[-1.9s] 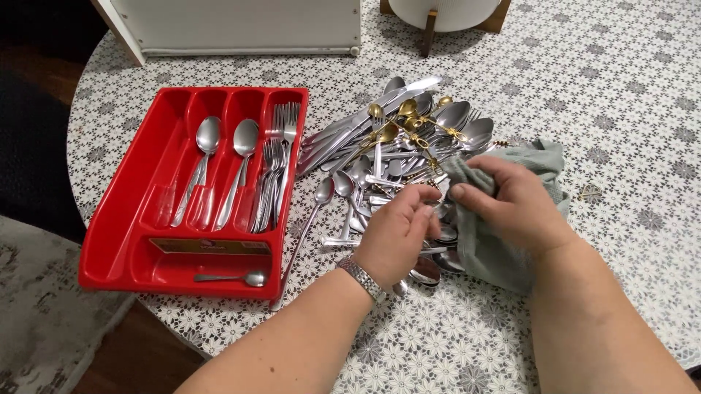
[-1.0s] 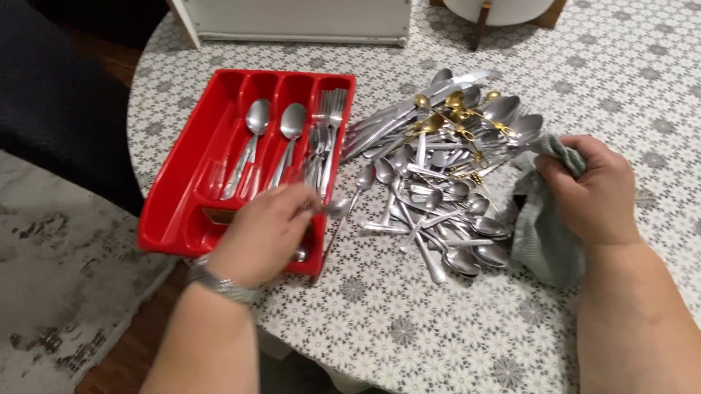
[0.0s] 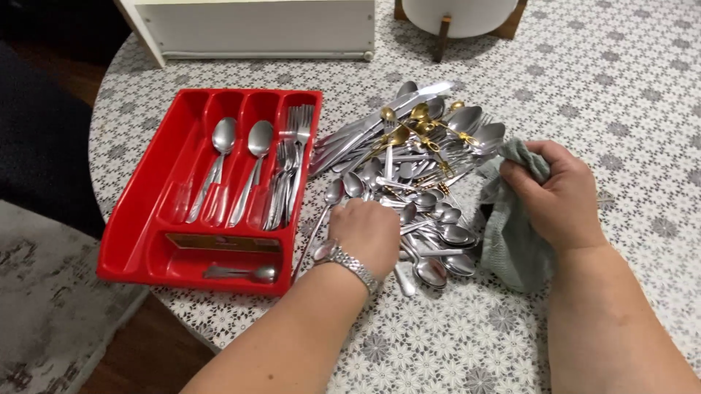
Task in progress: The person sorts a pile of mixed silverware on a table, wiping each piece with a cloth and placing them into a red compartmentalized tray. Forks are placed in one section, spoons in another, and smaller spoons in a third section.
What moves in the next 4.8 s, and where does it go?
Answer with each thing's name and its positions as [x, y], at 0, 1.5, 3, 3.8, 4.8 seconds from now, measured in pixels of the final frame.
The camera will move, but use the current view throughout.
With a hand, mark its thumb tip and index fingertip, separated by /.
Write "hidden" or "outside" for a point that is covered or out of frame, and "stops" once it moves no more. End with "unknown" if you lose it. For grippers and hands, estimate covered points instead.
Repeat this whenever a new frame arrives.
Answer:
gray-green cloth: [515, 219] [506, 223] [509, 223] [500, 217] [500, 214]
small silver spoon: hidden [284, 248] [247, 266] [247, 266] hidden
left hand: [381, 236]/[382, 240] [278, 254]/[286, 253] [413, 229]/[423, 228] [438, 205]/[448, 200] [371, 138]/[407, 107]
right hand: [503, 169]/[512, 158] [507, 161]/[515, 153] [490, 178]/[497, 152] [466, 179]/[457, 160] unknown

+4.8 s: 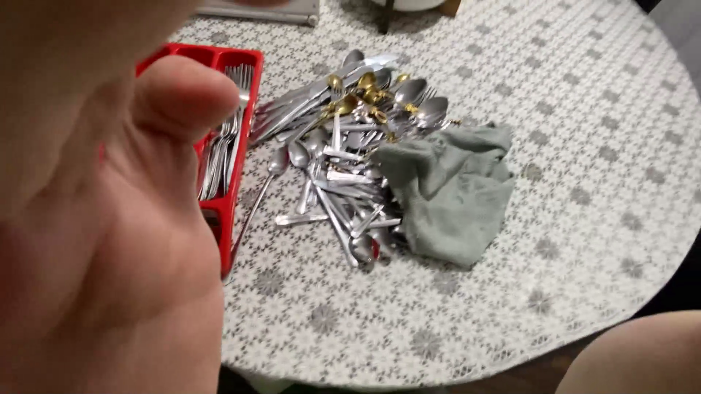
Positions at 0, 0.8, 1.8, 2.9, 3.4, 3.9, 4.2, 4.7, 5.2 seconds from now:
gray-green cloth: [451, 192] [451, 192] [452, 174] [433, 181] [426, 176] [428, 169] [434, 172] [442, 174] [456, 166]
small silver spoon: hidden hidden hidden [399, 165] [403, 176] [383, 166] [368, 159] [178, 243] hidden
left hand: [316, 102]/[357, 71] [366, 146]/[376, 125] [383, 206]/[380, 198] [388, 178]/[402, 182] [399, 189]/[398, 196] [396, 190]/[393, 211] [346, 167]/[358, 171] [171, 241]/[187, 251] [238, 227]/[236, 231]

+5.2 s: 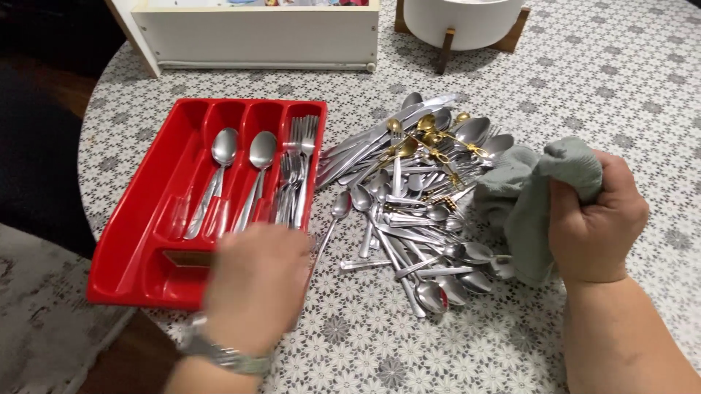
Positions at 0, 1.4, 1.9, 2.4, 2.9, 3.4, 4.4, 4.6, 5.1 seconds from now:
gray-green cloth: [532, 202] [498, 213] [497, 214] [513, 214] [530, 207] [508, 212] [490, 211] [498, 212] [498, 215]
small silver spoon: hidden [421, 231] [266, 280] [261, 281] [257, 281] hidden hidden hidden hidden
small silver spoon: hidden hidden hidden hidden hidden [449, 203] [420, 209] [313, 225] [270, 280]
left hand: [312, 264]/[310, 267] [403, 255]/[410, 259] [260, 285]/[266, 289] [316, 263]/[304, 263] [414, 218]/[424, 214] [444, 205]/[440, 205] [397, 221]/[406, 212] [305, 237]/[318, 226] [258, 282]/[266, 287]
right hand: [563, 173]/[573, 156] [473, 214]/[470, 196] [483, 212]/[475, 194] [528, 189]/[522, 176] [552, 176]/[550, 174] [512, 182]/[507, 178] [508, 187]/[503, 192] [512, 188]/[507, 190] [512, 192]/[517, 207]

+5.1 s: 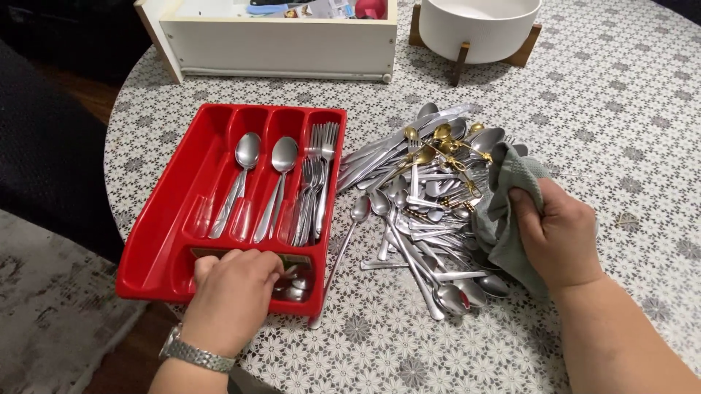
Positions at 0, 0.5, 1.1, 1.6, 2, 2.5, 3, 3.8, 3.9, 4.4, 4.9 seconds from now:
gray-green cloth: [506, 217] [510, 216] [525, 210] [513, 214] [513, 207] [512, 213] [511, 216] [516, 216] [520, 213] [503, 215] [513, 208]
small silver spoon: hidden hidden hidden hidden [475, 209] [435, 206] [279, 277] hidden hidden hidden hidden
left hand: [276, 275]/[282, 281] [285, 286]/[285, 285] [443, 233]/[445, 234] [455, 216]/[448, 220] [475, 219]/[470, 227] [414, 218]/[418, 232] [272, 286]/[277, 274] [441, 229]/[440, 233] [441, 230]/[439, 232] [471, 219]/[473, 223] [474, 222]/[469, 228]
right hand: [520, 194]/[524, 209] [527, 191]/[524, 201] [555, 180]/[548, 193] [519, 185]/[500, 185] [493, 201]/[488, 187] [531, 196]/[523, 180] [528, 192]/[523, 174] [530, 189]/[530, 175] [528, 191]/[529, 177] [478, 201]/[474, 192] [494, 201]/[491, 195]

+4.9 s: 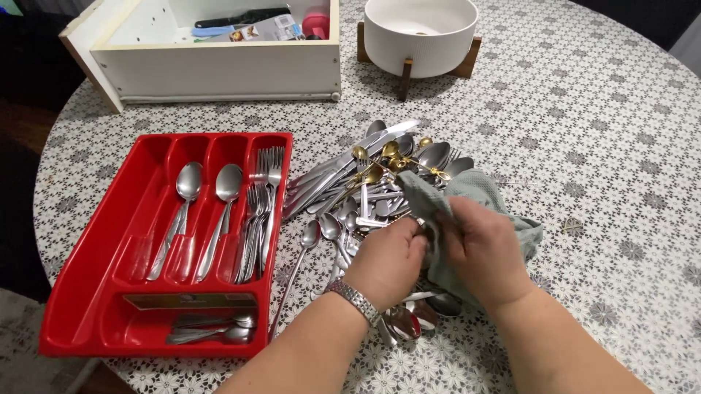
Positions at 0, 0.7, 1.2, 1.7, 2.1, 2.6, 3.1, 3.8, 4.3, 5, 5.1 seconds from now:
gray-green cloth: [460, 224] [459, 232] [460, 232] [462, 226] [462, 226] [462, 236] [460, 236] [462, 240] [462, 236] [463, 229] [460, 234]
small silver spoon: [421, 223] [223, 320] hidden hidden hidden hidden hidden hidden hidden hidden hidden
small silver spoon: hidden hidden hidden hidden [392, 200] [438, 229] [407, 242] [230, 327] hidden hidden hidden
small silver spoon: hidden hidden hidden hidden hidden hidden hidden hidden hidden [405, 217] [418, 230]
left hand: [421, 243]/[419, 248] [219, 325]/[226, 317] [318, 260]/[314, 264] [339, 223]/[337, 233] [374, 218]/[384, 202] [433, 239]/[428, 250] [402, 259]/[409, 263] [220, 331]/[221, 314] [376, 226]/[377, 228] [389, 233]/[392, 236] [413, 240]/[417, 242]
right hand: [442, 218]/[439, 212] [459, 214]/[452, 207] [461, 210]/[452, 198] [459, 207]/[454, 199] [469, 196]/[456, 192] [448, 220]/[442, 199] [469, 210]/[469, 193] [469, 210]/[471, 197] [473, 204]/[477, 189] [466, 195]/[465, 185] [440, 208]/[439, 198]

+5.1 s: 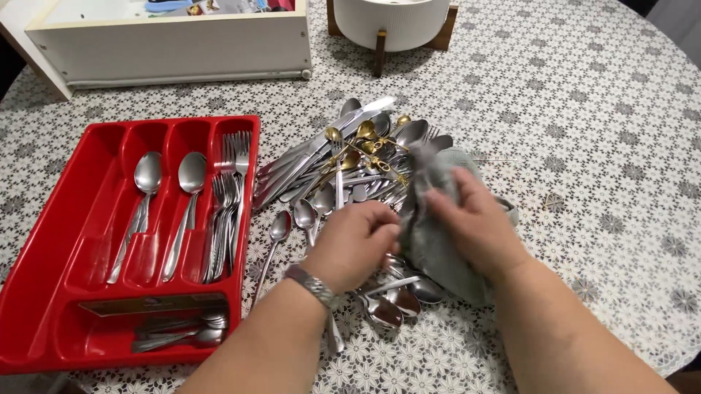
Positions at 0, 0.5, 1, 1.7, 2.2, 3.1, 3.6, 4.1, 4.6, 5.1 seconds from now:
gray-green cloth: [445, 224] [460, 216] [432, 232] [439, 232] [442, 230] [455, 222] [454, 220] [447, 232] [448, 231] [436, 234]
small silver spoon: [401, 222] [423, 220] [250, 280] hidden hidden hidden hidden hidden hidden hidden
small silver spoon: hidden hidden hidden hidden hidden [400, 233] [388, 222] [415, 234] [411, 237] [396, 261]
left hand: [396, 233]/[400, 235] [423, 228]/[429, 241] [234, 290]/[239, 299] [253, 298]/[258, 299] [355, 270]/[354, 275] [395, 243]/[384, 239] [385, 243]/[382, 223] [407, 249]/[412, 249] [404, 252]/[411, 254] [388, 274]/[389, 286]
right hand: [423, 197]/[421, 187] [425, 203]/[417, 193] [433, 197]/[425, 182] [432, 200]/[426, 194] [427, 203]/[423, 190] [409, 221]/[398, 206] [401, 231]/[394, 206] [421, 210]/[421, 198] [420, 211]/[421, 202] [432, 208]/[433, 207]

